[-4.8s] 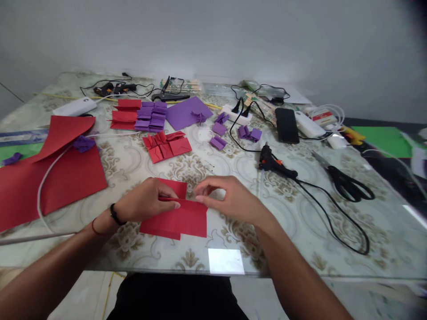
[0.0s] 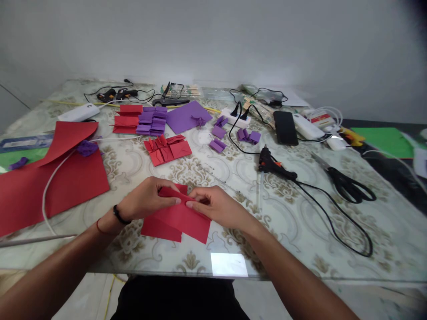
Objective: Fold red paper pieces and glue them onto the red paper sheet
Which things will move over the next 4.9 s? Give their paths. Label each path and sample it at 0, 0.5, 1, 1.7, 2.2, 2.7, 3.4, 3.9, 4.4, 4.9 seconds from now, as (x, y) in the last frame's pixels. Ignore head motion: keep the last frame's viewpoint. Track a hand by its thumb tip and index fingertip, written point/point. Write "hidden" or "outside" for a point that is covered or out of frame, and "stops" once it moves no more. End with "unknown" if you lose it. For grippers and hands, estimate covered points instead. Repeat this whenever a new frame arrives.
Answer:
small creased red paper piece: (183, 214) (187, 219) (189, 220) (178, 200) (181, 208) (175, 206) (185, 213) (200, 204) (191, 214) (191, 198)
left hand: (181, 200)/(182, 199) (182, 201)/(183, 203) (185, 199)/(176, 214) (175, 184)/(175, 193) (182, 195)/(185, 200) (176, 189)/(177, 194) (179, 199)/(183, 201) (163, 184)/(163, 184) (180, 200)/(183, 198) (178, 194)/(186, 193)
right hand: (185, 204)/(190, 209) (186, 200)/(189, 206) (190, 203)/(191, 204) (207, 181)/(208, 180) (192, 198)/(191, 200) (205, 197)/(202, 197) (191, 201)/(190, 203) (205, 188)/(207, 191) (197, 191)/(195, 190) (213, 188)/(206, 187)

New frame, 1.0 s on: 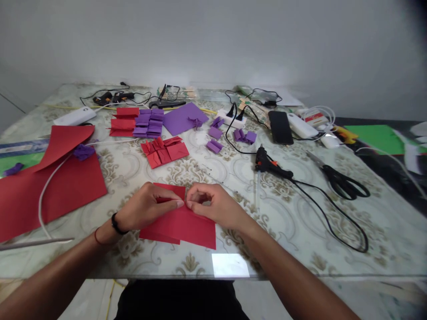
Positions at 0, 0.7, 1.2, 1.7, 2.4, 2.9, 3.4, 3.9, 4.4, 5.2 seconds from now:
small creased red paper piece: (187, 222) (176, 203) (179, 210) (173, 208) (183, 215) (197, 206) (188, 216) (189, 200) (182, 222) (179, 198)
left hand: (183, 201)/(174, 216) (172, 186)/(173, 195) (179, 197)/(183, 202) (173, 191)/(174, 196) (177, 201)/(181, 203) (160, 186)/(161, 187) (178, 202)/(181, 200) (176, 196)/(184, 195) (181, 213)/(194, 208) (183, 199)/(171, 198)
right hand: (188, 205)/(189, 206) (205, 182)/(205, 182) (190, 200)/(188, 202) (203, 198)/(200, 199) (189, 203)/(188, 205) (202, 189)/(204, 192) (194, 193)/(193, 192) (210, 189)/(203, 189) (202, 222)/(191, 218) (191, 186)/(191, 177)

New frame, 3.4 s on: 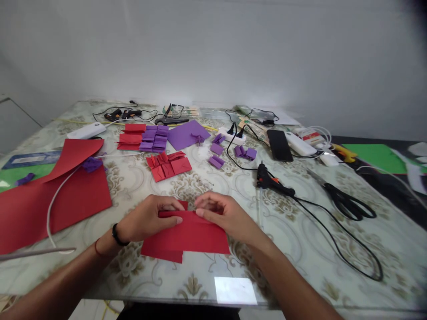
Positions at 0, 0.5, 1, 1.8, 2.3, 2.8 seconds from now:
small creased red paper piece: (192, 232) (193, 215) (186, 238) (184, 213) (190, 230) (193, 206)
left hand: (182, 217)/(184, 215) (180, 211)/(188, 210) (185, 228)/(198, 224) (187, 214)/(175, 213) (191, 213)/(186, 215) (180, 197)/(174, 192)
right hand: (198, 208)/(196, 207) (213, 205)/(207, 205) (206, 239)/(195, 234) (195, 201)/(195, 192) unknown

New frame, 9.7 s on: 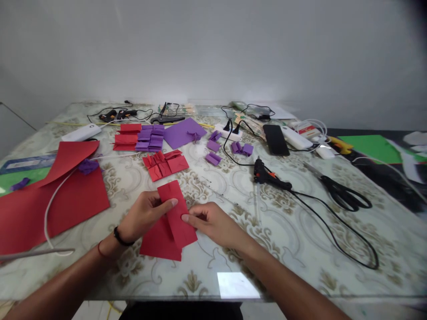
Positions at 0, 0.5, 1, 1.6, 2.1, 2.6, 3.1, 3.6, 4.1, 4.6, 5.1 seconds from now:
small creased red paper piece: (177, 213) (176, 210) (180, 216) (182, 224) (183, 229) (183, 237) (181, 222) (180, 218) (171, 205) (170, 200) (185, 217)
left hand: (179, 201)/(173, 213) (181, 207)/(178, 217) (184, 212)/(180, 221) (186, 221)/(176, 228) (186, 224)/(173, 231) (185, 233)/(169, 236) (185, 218)/(173, 228) (183, 209)/(163, 219) (174, 196)/(170, 206) (172, 193)/(171, 197) (182, 206)/(183, 203)
right hand: (182, 216)/(198, 229) (184, 211)/(194, 224) (186, 209)/(192, 218) (187, 209)/(193, 218) (187, 208)/(193, 214) (188, 206)/(193, 213) (187, 206)/(189, 209) (186, 207)/(187, 212) (187, 209)/(189, 213) (194, 198)/(193, 200) (190, 212)/(191, 213)

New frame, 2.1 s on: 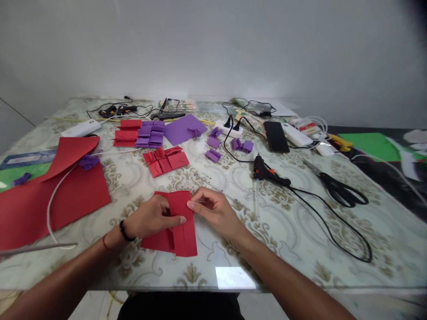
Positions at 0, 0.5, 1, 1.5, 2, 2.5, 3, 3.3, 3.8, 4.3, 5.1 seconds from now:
small creased red paper piece: (183, 223) (183, 231) (181, 216) (181, 213) (171, 200) (170, 195) (185, 211) (178, 206) (177, 198) (184, 206) (173, 203)
left hand: (186, 219)/(174, 225) (185, 227)/(170, 230) (185, 213)/(174, 222) (183, 204)/(164, 214) (175, 191)/(170, 201) (172, 188)/(172, 192) (182, 200)/(183, 198) (173, 191)/(174, 195) (167, 183)/(167, 185) (181, 198)/(181, 201) (170, 190)/(168, 194)
right hand: (187, 202)/(193, 209) (188, 200)/(193, 208) (187, 201)/(189, 204) (186, 202)/(188, 206) (187, 204)/(189, 208) (194, 193)/(194, 195) (190, 207)/(191, 208) (194, 207)/(194, 208) (202, 190)/(202, 191) (195, 204)/(195, 206) (205, 204)/(202, 204)

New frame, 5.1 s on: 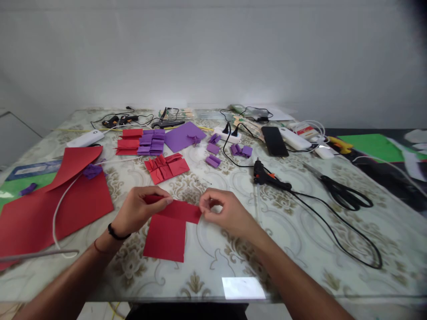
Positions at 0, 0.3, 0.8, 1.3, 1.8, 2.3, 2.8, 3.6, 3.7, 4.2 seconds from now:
small creased red paper piece: (175, 210) (174, 203) (185, 211) (185, 212) (186, 214) (199, 202) (179, 210) (187, 236) (186, 233) (185, 225)
left hand: (171, 198)/(169, 201) (169, 195)/(169, 198) (178, 212)/(181, 214) (174, 217)/(179, 219) (171, 211)/(175, 214) (160, 187)/(160, 192) (181, 206)/(182, 216) (177, 209)/(185, 211) (181, 211)/(185, 212) (186, 213)/(183, 217)
right hand: (206, 211)/(203, 211) (205, 199)/(203, 198) (193, 212)/(190, 215) (194, 217)/(192, 219) (200, 213)/(198, 215) (210, 198)/(212, 200) (190, 209)/(192, 211) (197, 206)/(191, 210) (193, 207)/(190, 209) (188, 209)/(189, 211)

